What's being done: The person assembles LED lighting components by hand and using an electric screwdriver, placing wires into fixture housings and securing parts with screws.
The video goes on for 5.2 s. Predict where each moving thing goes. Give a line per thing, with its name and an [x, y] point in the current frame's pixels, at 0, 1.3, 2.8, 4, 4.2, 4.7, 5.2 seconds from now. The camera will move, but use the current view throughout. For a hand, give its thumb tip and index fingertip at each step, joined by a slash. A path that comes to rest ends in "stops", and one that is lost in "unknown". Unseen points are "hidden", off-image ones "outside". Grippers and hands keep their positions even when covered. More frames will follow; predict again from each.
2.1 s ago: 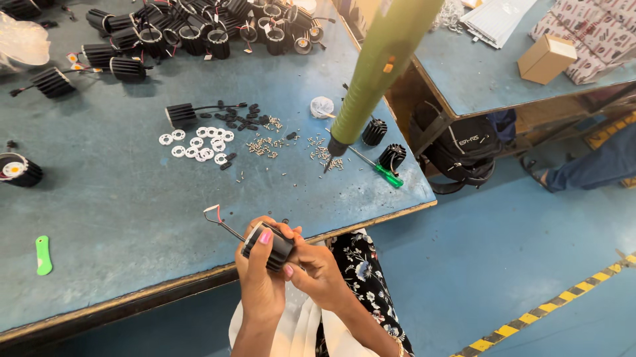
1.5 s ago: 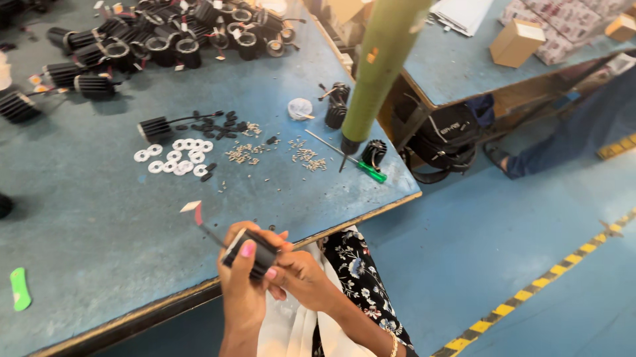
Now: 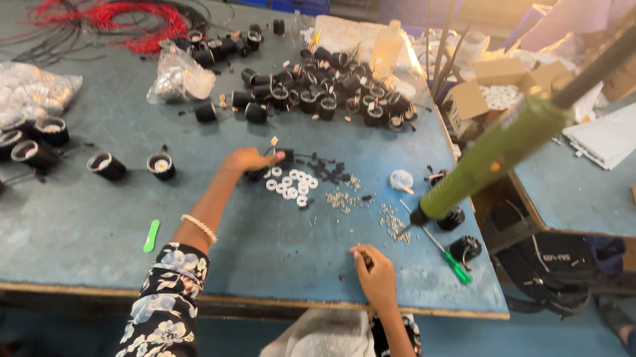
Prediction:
black finned lamp housing with wired LED: [255, 172] [228, 161] stops
black finned lamp housing with wired LED: [256, 113] [324, 277] [350, 319] [360, 329] [363, 330] [366, 331] [360, 342]
left hand: [280, 160]/[254, 160] [319, 254]/[324, 264] [373, 328]/[361, 296] [367, 330]/[364, 295] [372, 337]/[370, 293] [371, 343]/[374, 295] [369, 353]/[372, 303]
right hand: [357, 253]/[355, 253] [341, 284]/[339, 270] [347, 335]/[342, 333] [379, 331]/[376, 320] [382, 326]/[375, 317] [378, 331]/[376, 313] [384, 349]/[371, 338]

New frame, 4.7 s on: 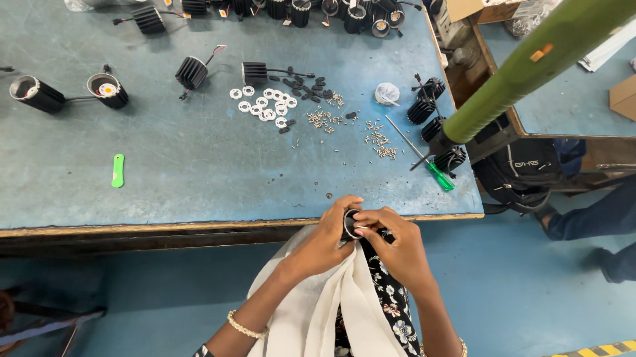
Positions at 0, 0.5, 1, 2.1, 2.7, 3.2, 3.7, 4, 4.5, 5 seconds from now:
black finned lamp housing with wired LED: [353, 224] [348, 234] [349, 239] [346, 194] [345, 201] [346, 206] [348, 205] [341, 185] stops
left hand: [355, 243]/[358, 201] [354, 251]/[356, 208] [351, 255]/[364, 212] [354, 216]/[352, 185] [360, 222]/[355, 187] [361, 229]/[358, 192] [358, 228]/[358, 192] [352, 206]/[349, 173] [344, 174]/[339, 156] [344, 178]/[345, 164]
right hand: [362, 231]/[360, 216] [368, 244]/[356, 237] [357, 250]/[356, 247] [357, 189]/[360, 188] [360, 204]/[365, 201] [362, 216]/[362, 212] [362, 209]/[366, 208] [355, 190]/[361, 189] [351, 177]/[350, 172] [350, 175]/[351, 164]

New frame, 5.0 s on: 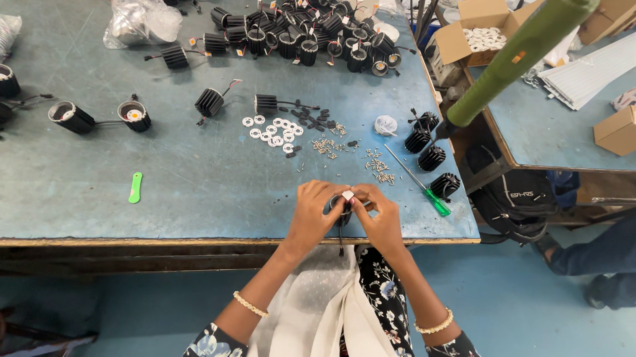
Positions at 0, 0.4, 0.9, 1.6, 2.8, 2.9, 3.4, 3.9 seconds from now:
white plastic LED holder ring: hidden hidden hidden hidden [290, 124] [296, 128] [365, 187] [355, 197]
right hand: [352, 198]/[353, 188] [356, 199]/[353, 199] [357, 197]/[356, 190] [357, 200]/[352, 193] [292, 131]/[294, 123] [298, 133]/[300, 125] [364, 195]/[370, 181] [358, 207]/[359, 191]

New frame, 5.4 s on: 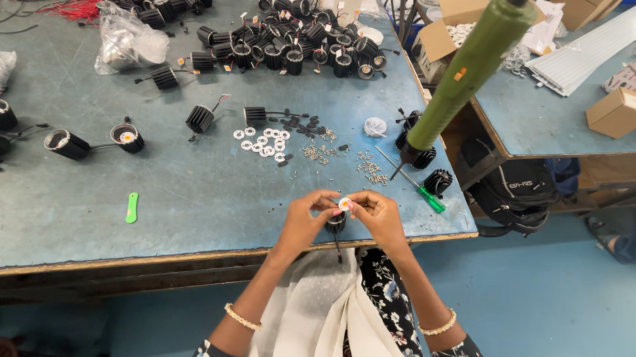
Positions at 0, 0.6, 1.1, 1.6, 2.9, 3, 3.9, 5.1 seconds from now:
white plastic LED holder ring: [345, 204] [342, 206] [340, 205] [340, 206] [335, 206] [335, 205] stops
left hand: [339, 211]/[339, 196] [333, 210]/[335, 204] [335, 207]/[332, 203] [336, 206]/[333, 204] [328, 209]/[330, 205] [331, 211]/[331, 207] [326, 206]/[329, 203] [328, 202]/[330, 200]
right hand: [350, 205]/[347, 199] [345, 207]/[345, 202] [347, 206]/[343, 203] [346, 207]/[344, 208] [341, 208]/[338, 205] [341, 207]/[338, 205] [383, 146]/[385, 137] [379, 124]/[377, 124]

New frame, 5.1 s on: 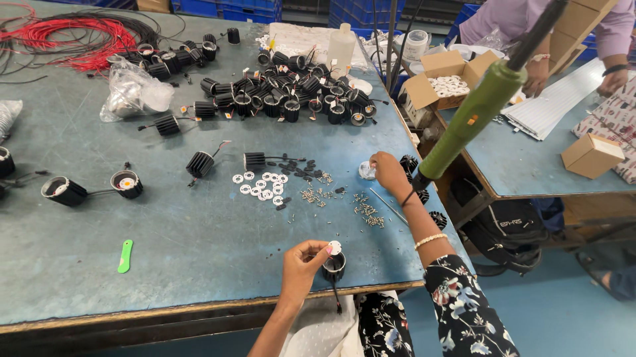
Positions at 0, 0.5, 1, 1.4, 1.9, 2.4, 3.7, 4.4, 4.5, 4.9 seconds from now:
small translucent paste applicator stick: [371, 169] [374, 168] [374, 170] [371, 177] [370, 243] [348, 257] [351, 260] [357, 256] [356, 257] [354, 262]
right hand: [376, 166]/[373, 166] [380, 162]/[379, 163] [379, 165]/[375, 168] [379, 174]/[375, 175] [387, 247]/[381, 243] [362, 268]/[359, 256] [367, 271]/[360, 262] [370, 260]/[366, 252] [370, 262]/[365, 254] [366, 271]/[360, 262]

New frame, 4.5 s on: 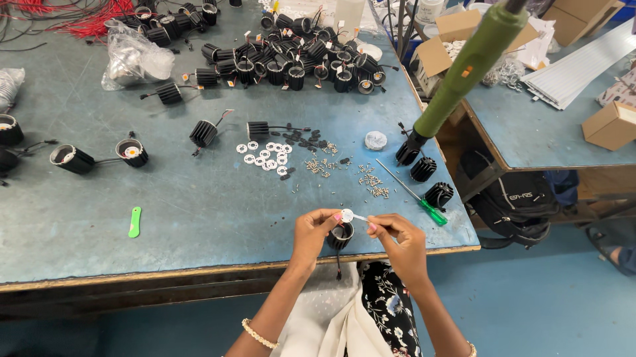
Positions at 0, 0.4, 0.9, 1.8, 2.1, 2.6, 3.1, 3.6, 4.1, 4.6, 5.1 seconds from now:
small translucent paste applicator stick: [361, 218] [359, 222] [361, 217] [358, 224] [360, 219] [359, 220] [363, 222] [363, 168] [372, 143] [379, 145] [379, 145]
left hand: [339, 216]/[343, 214] [338, 216]/[343, 214] [339, 215]/[342, 214] [339, 215]/[342, 214] [339, 216]/[342, 214] [339, 215]/[342, 214] [339, 215]/[342, 214] [336, 215]/[340, 214] [333, 216]/[337, 216] [336, 219]/[340, 217] [337, 230]/[341, 218]
right hand: [374, 226]/[370, 219] [370, 235]/[365, 226] [373, 223]/[368, 216] [366, 240]/[362, 228] [372, 229]/[368, 220] [371, 228]/[367, 221] [377, 230]/[374, 223] [371, 181]/[372, 173] [373, 150]/[379, 139] [356, 222]/[350, 214] [357, 222]/[350, 218]

